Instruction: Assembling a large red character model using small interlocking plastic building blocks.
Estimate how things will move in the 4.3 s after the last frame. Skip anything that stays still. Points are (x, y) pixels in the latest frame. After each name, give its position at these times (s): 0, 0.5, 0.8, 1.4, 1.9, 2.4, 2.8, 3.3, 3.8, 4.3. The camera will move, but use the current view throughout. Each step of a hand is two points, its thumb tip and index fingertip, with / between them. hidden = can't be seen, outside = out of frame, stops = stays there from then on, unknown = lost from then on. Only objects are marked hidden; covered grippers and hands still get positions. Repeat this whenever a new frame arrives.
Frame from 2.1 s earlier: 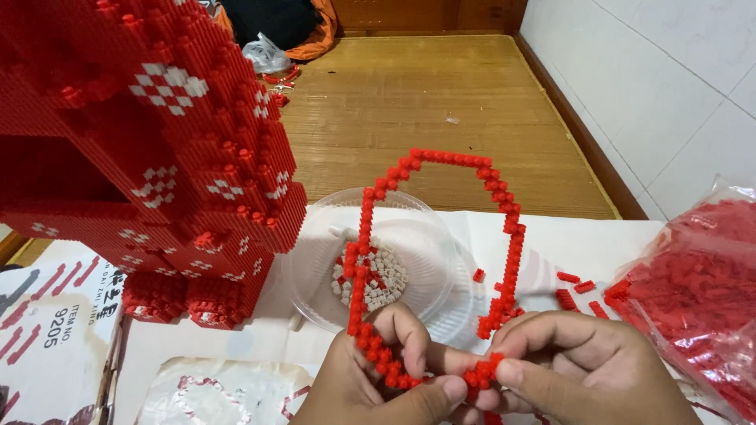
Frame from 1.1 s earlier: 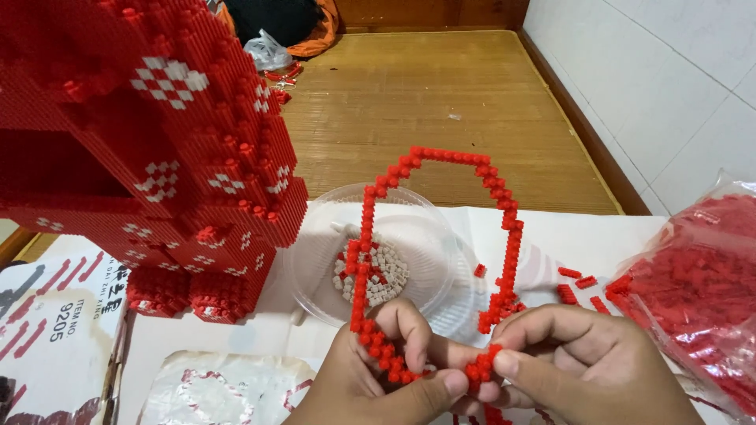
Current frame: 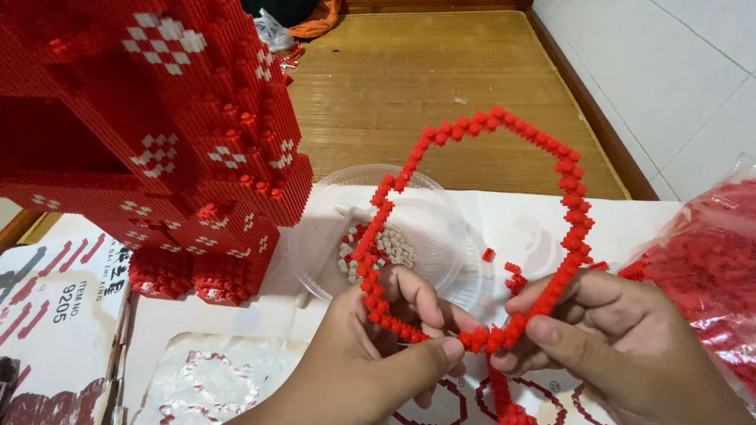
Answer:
thin red block ring: (475, 229) (482, 223) (504, 224) (523, 221) (534, 225) (520, 235) (536, 236) (539, 232) (533, 234) (528, 234)
left hand: (460, 342)/(431, 328) (455, 339)/(419, 305) (441, 317)/(436, 284) (443, 327)/(464, 283) (434, 309)/(461, 292) (455, 336)/(448, 303) (457, 338)/(448, 308) (459, 336)/(450, 310) (464, 343)/(449, 326) (467, 343)/(450, 332)
right hand: (531, 328)/(507, 304) (527, 348)/(517, 309) (525, 350)/(516, 321) (523, 354)/(518, 321) (512, 358)/(509, 336) (516, 366)/(509, 316) (506, 377)/(510, 348) (500, 377)/(510, 345) (500, 369)/(515, 345) (495, 363)/(515, 347)

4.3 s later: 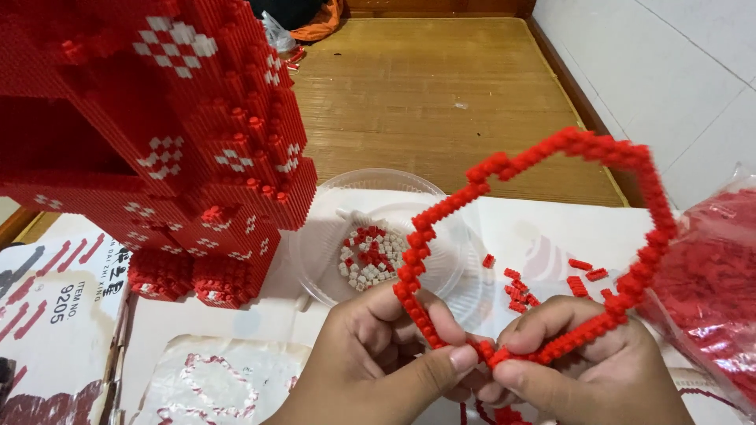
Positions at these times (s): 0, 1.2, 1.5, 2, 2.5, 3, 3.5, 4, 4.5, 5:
thin red block ring: (534, 244) (513, 244) (527, 255) (534, 258) (534, 265) (592, 318) (592, 407) (608, 421) (593, 418) (584, 418)
left hand: (474, 354)/(456, 342) (479, 358)/(457, 351) (467, 352)/(447, 334) (463, 348)/(452, 316) (472, 383)/(449, 298) (491, 408)/(462, 324) outside/(507, 394) outside/(536, 381) outside/(516, 383) outside/(502, 401)
right hand: (499, 373)/(519, 358) (497, 363)/(513, 342) (526, 369)/(516, 360) (551, 357)/(543, 369) (531, 379)/(522, 383) outside/(658, 267) outside/(707, 352) outside/(707, 348) outside/(694, 359) outside/(692, 355)

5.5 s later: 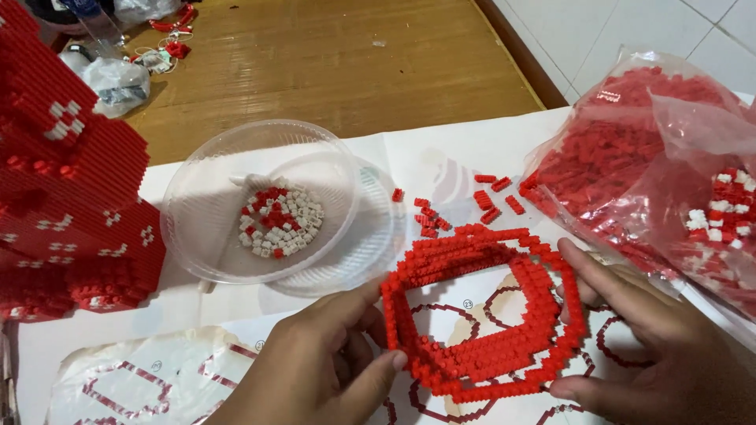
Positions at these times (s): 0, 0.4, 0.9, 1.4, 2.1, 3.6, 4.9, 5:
thin red block ring: (484, 314) (488, 316) (491, 324) (485, 316) (481, 316) (475, 311) (470, 307) (470, 308)
left hand: (397, 360)/(417, 318) (399, 369)/(393, 257) (406, 376)/(408, 276) (403, 367)/(408, 275) (400, 369)/(407, 285) (405, 367)/(394, 281) (417, 398)/(442, 374) (418, 399)/(445, 372)
right hand: (559, 391)/(570, 241) (563, 396)/(570, 243) (566, 388)/(569, 241) (560, 381)/(552, 246) (550, 379)/(546, 247) (552, 366)/(543, 251) (553, 352)/(537, 252) (553, 353)/(535, 253)

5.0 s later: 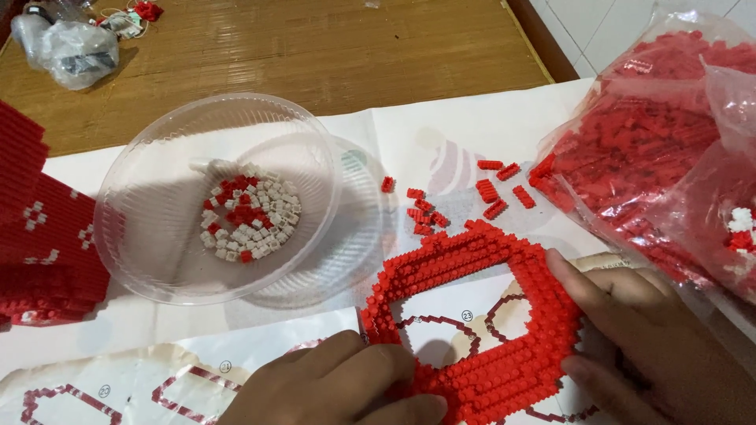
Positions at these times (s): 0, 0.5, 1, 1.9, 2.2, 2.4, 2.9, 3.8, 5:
thin red block ring: (472, 319) (474, 320) (475, 324) (482, 330) (484, 334) (484, 336) (485, 344) stops
thick layered red block ring: (472, 323) (474, 325) (476, 328) (480, 333) (484, 337) (485, 341) (487, 355) stops
left hand: outside/(441, 396) outside/(447, 402) (427, 422)/(439, 409) (406, 417)/(437, 407) (410, 422)/(440, 405) (421, 418)/(438, 408) (407, 393)/(419, 327) (408, 382)/(398, 295) (406, 379)/(407, 280)
right hand: (568, 374)/(551, 254) (576, 364)/(552, 254) (580, 369)/(561, 259) (576, 387)/(561, 254) (577, 387)/(560, 256) (574, 387)/(555, 259) (586, 384)/(547, 271) (574, 377)/(543, 276) (572, 377)/(541, 273)

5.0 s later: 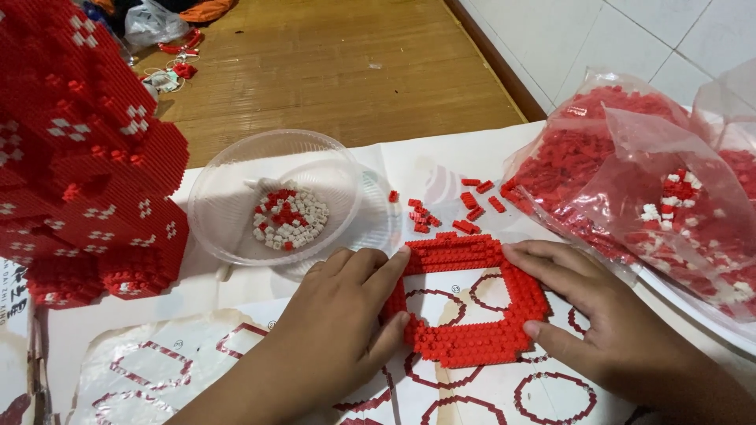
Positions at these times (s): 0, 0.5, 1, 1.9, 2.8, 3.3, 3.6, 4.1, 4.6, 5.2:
thin red block ring: (465, 297) (463, 299) (464, 300) (465, 300) (460, 294) (464, 288) (460, 279) (441, 275) (390, 257) (418, 277)
thick layered red block ring: (465, 301) (463, 302) (464, 304) (465, 303) (460, 302) (464, 295) (459, 287) (441, 290) (391, 269) (418, 284)
left hand: (408, 318)/(408, 253) (409, 325)/(408, 257) (410, 329)/(405, 252) (416, 323)/(432, 313) (421, 353)/(396, 354) (414, 320)/(428, 306) (409, 326)/(417, 301) (365, 327)/(358, 287) (347, 309)/(353, 262) (361, 337)/(392, 333)
right hand: (531, 326)/(505, 251) (528, 328)/(507, 252) (529, 328)/(507, 251) (528, 329)/(505, 249) (494, 361)/(464, 327) (511, 342)/(484, 319) (518, 345)/(490, 305) (472, 315)/(466, 261) (421, 292)/(418, 241) (460, 302)/(495, 301)

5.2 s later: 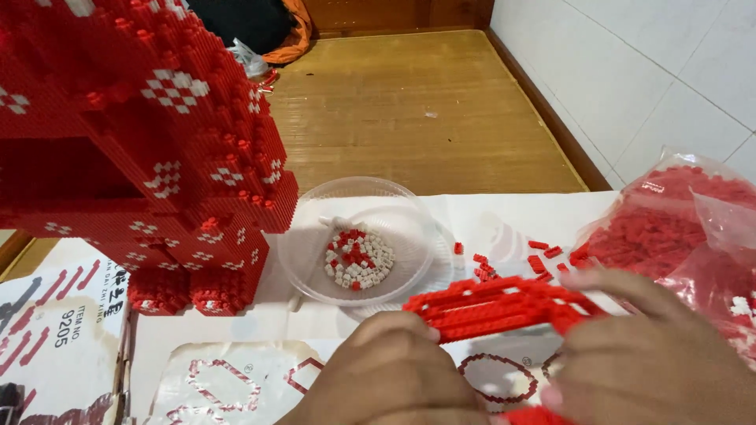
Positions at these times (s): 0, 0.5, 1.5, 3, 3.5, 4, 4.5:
thin red block ring: (502, 351) (539, 336) (527, 370) (524, 358) (516, 367) (511, 375) (530, 366)
thick layered red block ring: (502, 358) (539, 342) (527, 386) (524, 373) (519, 382) (511, 393) (534, 378)
left hand: (450, 408)/(477, 408) (473, 394)/(502, 388) (463, 414)/(498, 363) (493, 405)/(482, 372) (471, 391)/(495, 364) (472, 416)/(504, 384) (444, 419)/(484, 395)
right hand: (544, 384)/(581, 389) outside/(566, 391) (572, 403)/(563, 369) (550, 407)/(564, 399) (531, 405)/(535, 391) (518, 424)/(501, 365) (573, 401)/(542, 349)

